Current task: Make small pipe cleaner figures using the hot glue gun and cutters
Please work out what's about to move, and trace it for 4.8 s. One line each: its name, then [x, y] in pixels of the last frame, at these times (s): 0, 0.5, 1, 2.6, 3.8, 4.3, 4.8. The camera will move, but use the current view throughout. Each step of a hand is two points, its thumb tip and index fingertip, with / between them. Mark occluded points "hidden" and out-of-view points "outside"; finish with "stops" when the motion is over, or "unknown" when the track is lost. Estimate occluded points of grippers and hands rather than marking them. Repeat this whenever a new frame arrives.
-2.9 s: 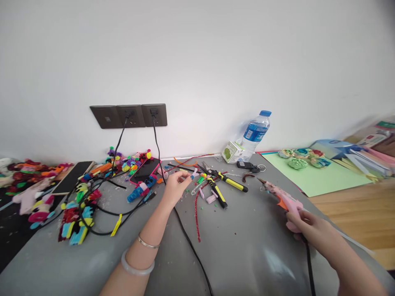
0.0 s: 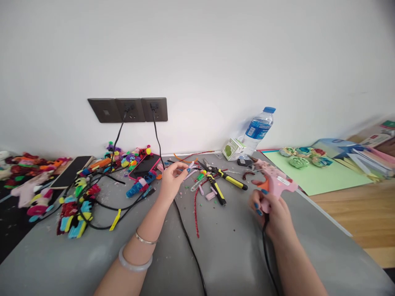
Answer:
pink hot glue gun: [276, 181] [282, 193] [287, 203] stops
yellow and black cutters: [215, 178] [215, 178] [215, 178] [344, 178] [220, 189] stops
small lilac pipe cleaner piece: [191, 165] [190, 163] [192, 165] [187, 160] [195, 165] [199, 170] [199, 175]
left hand: [188, 171]/[188, 169] [189, 169]/[187, 168] [190, 170]/[188, 169] [186, 165]/[183, 164] [190, 167]/[189, 167] [195, 171]/[194, 170] [197, 174]/[195, 174]

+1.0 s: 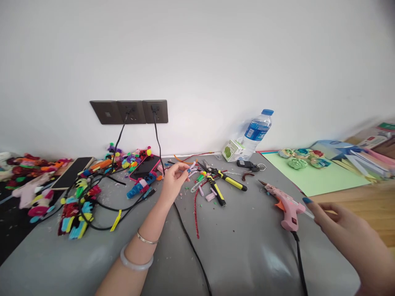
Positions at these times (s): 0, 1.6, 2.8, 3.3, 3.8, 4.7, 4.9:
yellow and black cutters: [216, 178] [338, 178] [220, 190] [220, 190] [222, 191] stops
small lilac pipe cleaner piece: [192, 166] [188, 161] [195, 166] [200, 171] [199, 176] stops
left hand: [191, 171]/[189, 170] [187, 166]/[183, 165] [191, 168]/[190, 168] [195, 172]/[194, 171] [197, 175]/[196, 175] stops
right hand: [299, 198]/[304, 206] [312, 196]/[282, 169] [223, 201]/[220, 185] [223, 201]/[221, 186] [224, 201]/[222, 188] [224, 203]/[224, 194] [224, 203]/[224, 195]

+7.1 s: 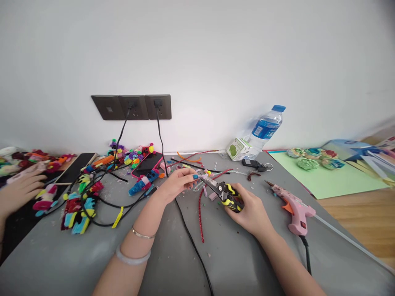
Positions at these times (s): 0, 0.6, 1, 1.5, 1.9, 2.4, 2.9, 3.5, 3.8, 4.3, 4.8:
yellow and black cutters: [226, 194] [227, 195] [227, 195] [228, 196] [230, 193] [237, 189] [227, 191] stops
small lilac pipe cleaner piece: [201, 177] [199, 178] [199, 178] [200, 177] [199, 171] [186, 164] [198, 171] stops
left hand: [199, 179]/[194, 181] [199, 178]/[194, 182] [198, 179]/[193, 182] [198, 178]/[194, 181] [193, 167]/[193, 172] [188, 161]/[187, 165] [196, 165]/[198, 177] [200, 170]/[193, 181] stops
right hand: [227, 203]/[226, 190] [228, 204]/[227, 191] [227, 203]/[227, 194] [227, 204]/[227, 195] [229, 201]/[230, 193] [234, 197]/[234, 190] [228, 200]/[228, 192] stops

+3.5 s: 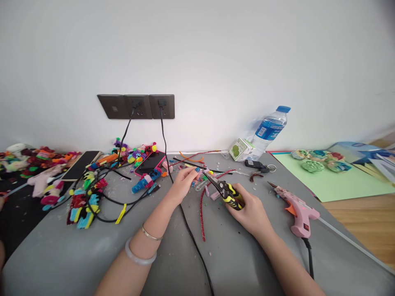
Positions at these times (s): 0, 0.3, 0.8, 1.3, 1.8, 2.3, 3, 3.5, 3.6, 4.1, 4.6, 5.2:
yellow and black cutters: [227, 192] [227, 193] [227, 192] [227, 193] [235, 189] [237, 188] [238, 187] [238, 187] [238, 187] [239, 188] [238, 187] [232, 190]
long red pipe cleaner: [201, 202] [201, 202] [201, 202] [201, 202] [201, 202] [201, 190] [198, 187] [194, 178] [194, 178] [187, 174] [178, 180] [184, 171]
left hand: [202, 169]/[196, 180] [201, 170]/[194, 180] [201, 171]/[194, 180] [201, 170]/[195, 181] [201, 179]/[198, 181] [194, 195]/[200, 187] [199, 188]/[198, 189] [200, 180]/[199, 181] [201, 182]/[198, 182] [195, 173]/[191, 172] [180, 168]/[181, 165] [198, 163]/[202, 170]
right hand: [228, 202]/[228, 193] [228, 202]/[227, 192] [228, 202]/[227, 193] [228, 202]/[227, 193] [232, 199]/[233, 192] [234, 197]/[235, 190] [234, 196]/[235, 189] [234, 196]/[235, 189] [234, 196]/[236, 189] [234, 196]/[236, 189] [234, 196]/[235, 189] [231, 199]/[232, 192]

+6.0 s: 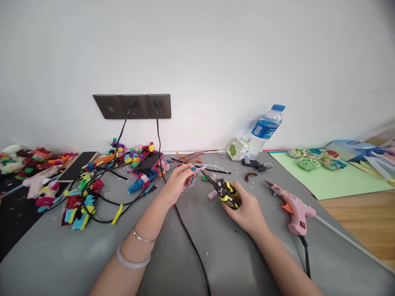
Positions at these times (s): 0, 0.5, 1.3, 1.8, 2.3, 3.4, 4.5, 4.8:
small lilac pipe cleaner piece: [199, 169] [199, 168] [199, 172] [198, 172] [196, 169] [199, 174] [196, 168] [202, 180]
left hand: [196, 170]/[192, 175] [197, 171]/[192, 176] [197, 173]/[190, 178] [196, 173]/[190, 178] [193, 170]/[187, 176] [198, 176]/[192, 183] [194, 171]/[186, 178] [199, 181]/[192, 186]

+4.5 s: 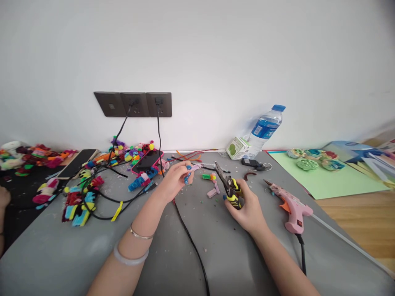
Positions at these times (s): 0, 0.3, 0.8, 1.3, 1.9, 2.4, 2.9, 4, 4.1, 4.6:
yellow and black cutters: [231, 190] [227, 194] [227, 193] [227, 193] [238, 184] [230, 172] [237, 173] stops
small lilac pipe cleaner piece: [196, 167] [202, 179] [202, 176] [202, 176] [196, 168] [193, 166] [195, 168] [199, 168] stops
left hand: [194, 170]/[186, 176] [198, 179]/[192, 185] [199, 179]/[193, 185] [199, 177]/[192, 185] [194, 170]/[186, 177] [190, 166]/[184, 173] [193, 168]/[188, 174] [196, 168]/[192, 176] stops
right hand: [227, 198]/[227, 187] [225, 202]/[223, 190] [225, 202]/[223, 191] [225, 201]/[224, 190] [231, 193]/[236, 182] [225, 178]/[237, 172] [215, 160]/[214, 161] [204, 165]/[201, 167] stops

